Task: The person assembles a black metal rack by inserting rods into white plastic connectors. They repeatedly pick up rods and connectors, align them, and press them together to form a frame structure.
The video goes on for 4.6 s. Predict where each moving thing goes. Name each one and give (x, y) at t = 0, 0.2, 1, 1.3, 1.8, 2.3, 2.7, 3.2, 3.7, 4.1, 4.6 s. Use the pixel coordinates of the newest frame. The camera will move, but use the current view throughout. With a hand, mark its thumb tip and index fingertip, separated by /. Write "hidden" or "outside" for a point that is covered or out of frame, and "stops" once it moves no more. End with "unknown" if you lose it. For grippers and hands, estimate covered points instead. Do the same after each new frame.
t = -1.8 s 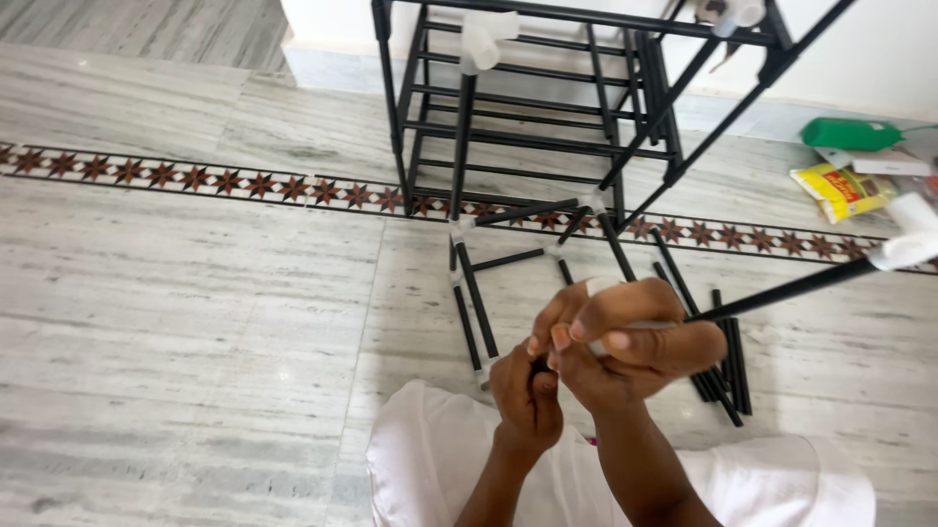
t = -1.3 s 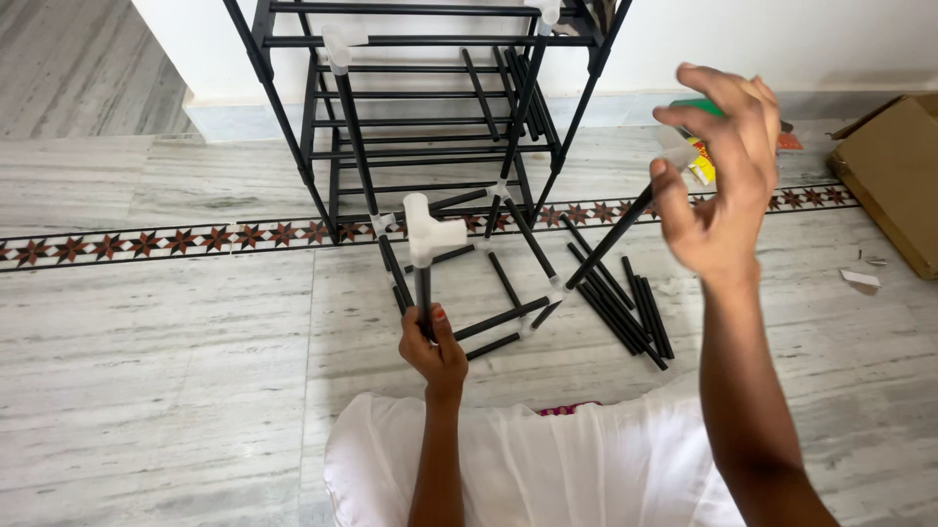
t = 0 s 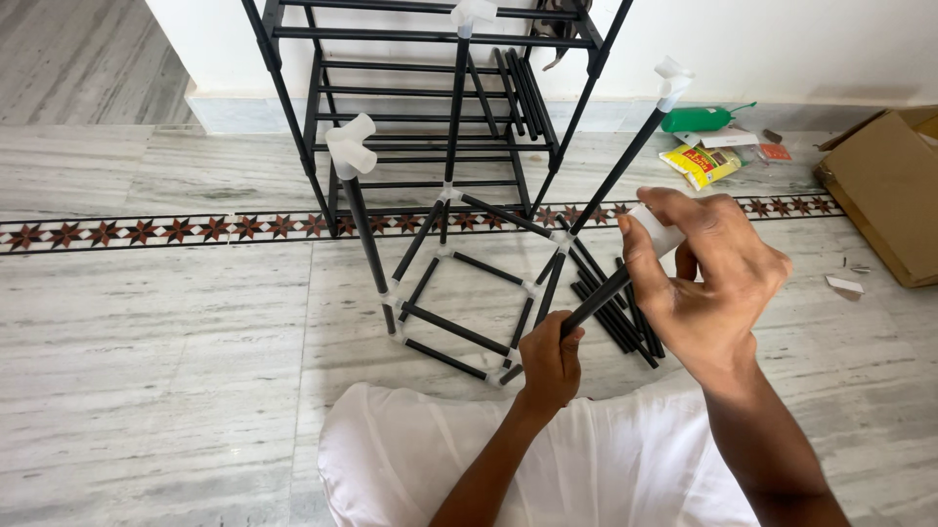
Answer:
black rod frame with white connectors: (476, 271) (480, 273) (475, 270) (473, 272) (472, 267) (484, 258) (470, 266) (485, 252) (463, 274) (467, 273) (471, 286)
left hand: (578, 322)/(578, 323) (583, 327)/(579, 327) (574, 332)/(568, 328) (574, 331)/(569, 330) (570, 344)/(562, 357) (557, 343)/(553, 364) (543, 324)/(531, 334) (477, 313)/(474, 321) (403, 307)/(346, 303) (389, 309)/(359, 297) (363, 317)/(377, 293)
right hand: (628, 219)/(646, 196) (625, 241)/(614, 225) (645, 274)/(660, 241) (638, 266)/(658, 234) (624, 274)/(673, 266) (589, 284)/(628, 254) (669, 227)/(693, 181) (608, 218)/(599, 207) (528, 332)/(532, 311) (623, 304)/(612, 281) (593, 259)/(615, 244)

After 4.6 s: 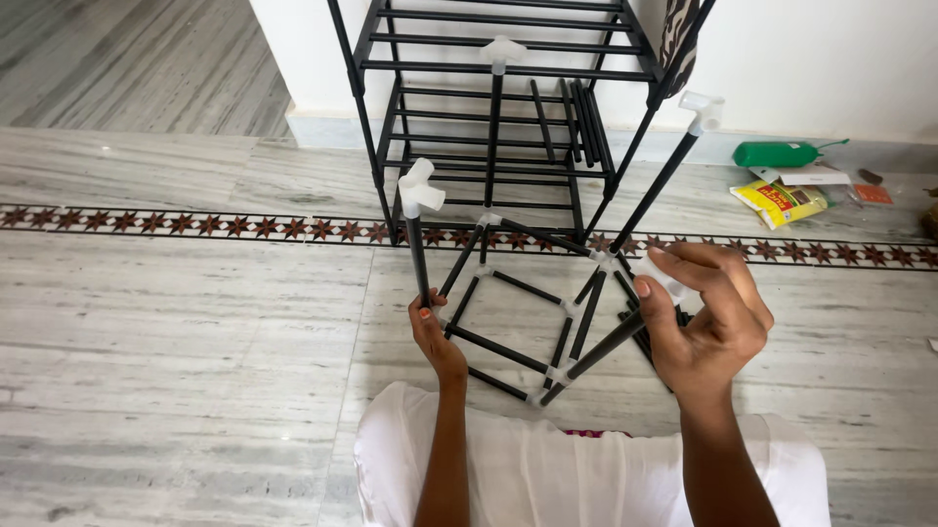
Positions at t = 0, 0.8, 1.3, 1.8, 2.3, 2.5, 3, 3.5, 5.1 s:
black rod frame with white connectors: (520, 290) (531, 286) (531, 287) (529, 287) (530, 283) (537, 281) (535, 280) (536, 271) (578, 263)
left hand: (422, 311)/(437, 291) (388, 302)/(407, 282) (406, 287)/(415, 266) (424, 284)/(432, 285) (421, 282)/(434, 284) (434, 278)/(443, 288) (437, 277)/(446, 288) (434, 273)/(444, 284) outside
right hand: (633, 269)/(655, 255) (627, 323)/(640, 292) (624, 287)/(640, 266) (651, 186)/(637, 211) (590, 251)/(614, 228) (527, 196)/(543, 168) (499, 112)/(504, 151) (582, 193)/(539, 183) (683, 327)/(688, 307)

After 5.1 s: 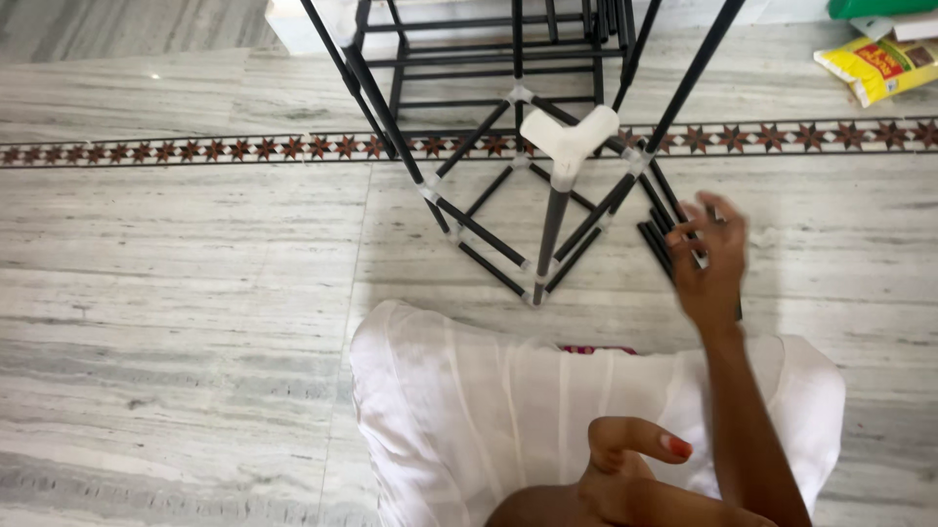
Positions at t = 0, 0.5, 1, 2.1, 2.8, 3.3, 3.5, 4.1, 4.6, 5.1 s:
black rod frame with white connectors: (531, 176) (531, 176) (531, 176) (496, 202) (460, 251) (407, 303) (395, 295) (394, 289) (389, 276) (420, 281)
short black rod: hidden (718, 219) (696, 234) (678, 216) (703, 351) (461, 296) (451, 276) (440, 261) (447, 232) (456, 221)
right hand: (674, 233)/(679, 209) (720, 232)/(725, 225) (680, 283)/(692, 275) (667, 240)/(683, 223) (726, 364)/(741, 354) (503, 310)/(474, 293) (490, 290)/(451, 277) (495, 262)/(435, 260) (493, 250)/(434, 218) (594, 287)/(545, 189)

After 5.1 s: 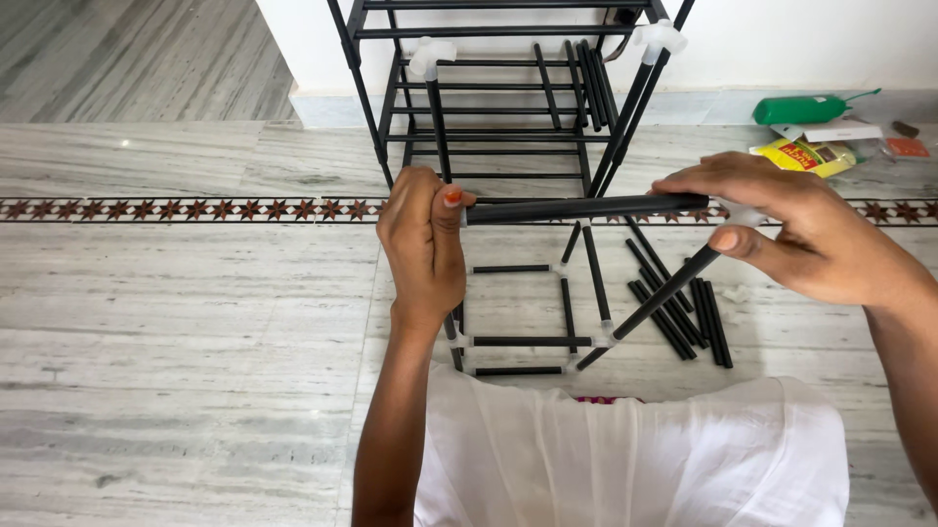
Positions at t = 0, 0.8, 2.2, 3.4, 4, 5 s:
black rod frame with white connectors: (525, 271) (542, 263) (556, 256) (545, 239) (542, 251) (521, 245)
short black rod: (586, 208) (569, 216) (565, 218) (560, 209) (541, 203) (423, 141)
left hand: (450, 184)/(462, 213) (701, 211)/(678, 172) (646, 223)/(654, 191) (432, 126)/(511, 146) (384, 123)/(388, 79) (475, 286)/(461, 266)
right hand: (698, 247)/(661, 182) (706, 222)/(701, 176) (715, 214)/(680, 195) (726, 208)/(625, 208) (706, 191)/(630, 161) (520, 350)/(545, 312)

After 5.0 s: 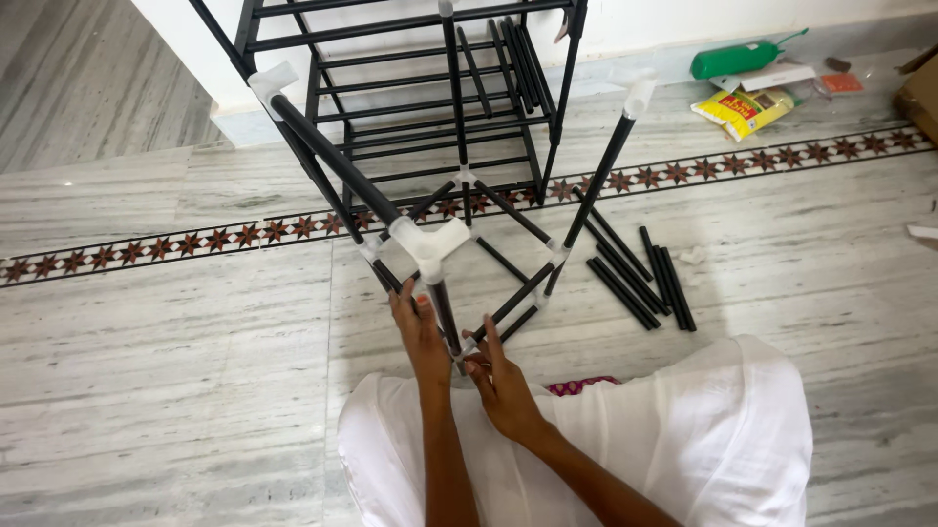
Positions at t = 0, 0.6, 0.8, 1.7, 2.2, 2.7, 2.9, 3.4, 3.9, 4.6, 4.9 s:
black rod frame with white connectors: (462, 249) (477, 247) (474, 252) (448, 273) (451, 272) (451, 297) (457, 297) (450, 303) (460, 314) stops
short black rod: (334, 158) (304, 190) (290, 184) (304, 193) (308, 171) (281, 183) (278, 182) (286, 177) (331, 170) (331, 163) (329, 161)
short black rod: (619, 294) (619, 294) (619, 294) (600, 299) (622, 276) (581, 248) (554, 240) (526, 265) (532, 264) (518, 289) (522, 275)
left hand: (419, 301)/(405, 280) (430, 355)/(448, 325) (404, 360)/(426, 331) (399, 365)/(419, 339) (401, 351)/(416, 318) (439, 301)/(403, 253) (434, 281)/(410, 248) (403, 287)/(396, 268) (377, 289)/(407, 286) (395, 275)/(419, 271) (394, 275)/(417, 270)
right hand: (478, 357)/(498, 312) (613, 299)/(614, 288) (607, 302)/(610, 287) (609, 316)/(614, 301) (618, 287)/(631, 278) (657, 213)/(606, 207) (601, 199)/(538, 201) (573, 229)/(520, 228) (572, 216)/(514, 225) (549, 262)/(527, 249) (550, 259)/(515, 228)

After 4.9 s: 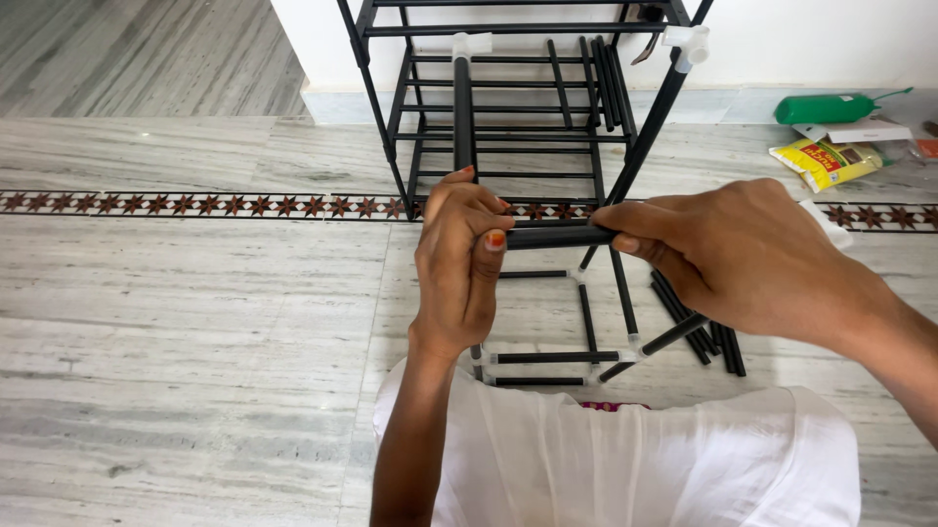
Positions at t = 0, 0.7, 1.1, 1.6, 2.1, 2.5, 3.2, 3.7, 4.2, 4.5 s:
black rod frame with white connectors: (545, 281) (590, 254) (597, 252) (585, 250) (580, 245) (591, 245) (613, 239) (611, 245) (542, 259) (534, 259)
short black rod: (463, 120) (491, 124) (496, 125) (485, 116) (484, 113) (492, 109) (517, 108) (500, 109) (446, 108) (438, 93)
short black rod: (630, 234) (626, 237) (622, 236) (617, 227) (614, 230) (624, 226) (647, 217) (620, 213) (577, 222) (536, 210)
left hand: (496, 230)/(509, 235) (719, 242)/(704, 210) (722, 251)/(675, 221) (712, 234)/(672, 212) (717, 231)/(673, 215) (667, 224)/(626, 167) (520, 138)/(558, 169) (471, 115)/(500, 115) (575, 352)/(527, 323) (550, 329)/(535, 331)
right hand: (630, 249)/(600, 217) (808, 236)/(750, 214) (812, 233)/(757, 213) (785, 222)/(743, 206) (776, 224)/(744, 206) (847, 196)/(743, 202) (916, 166)/(713, 128) (886, 153)/(717, 114) (634, 299)/(627, 273) (607, 325)/(594, 294)

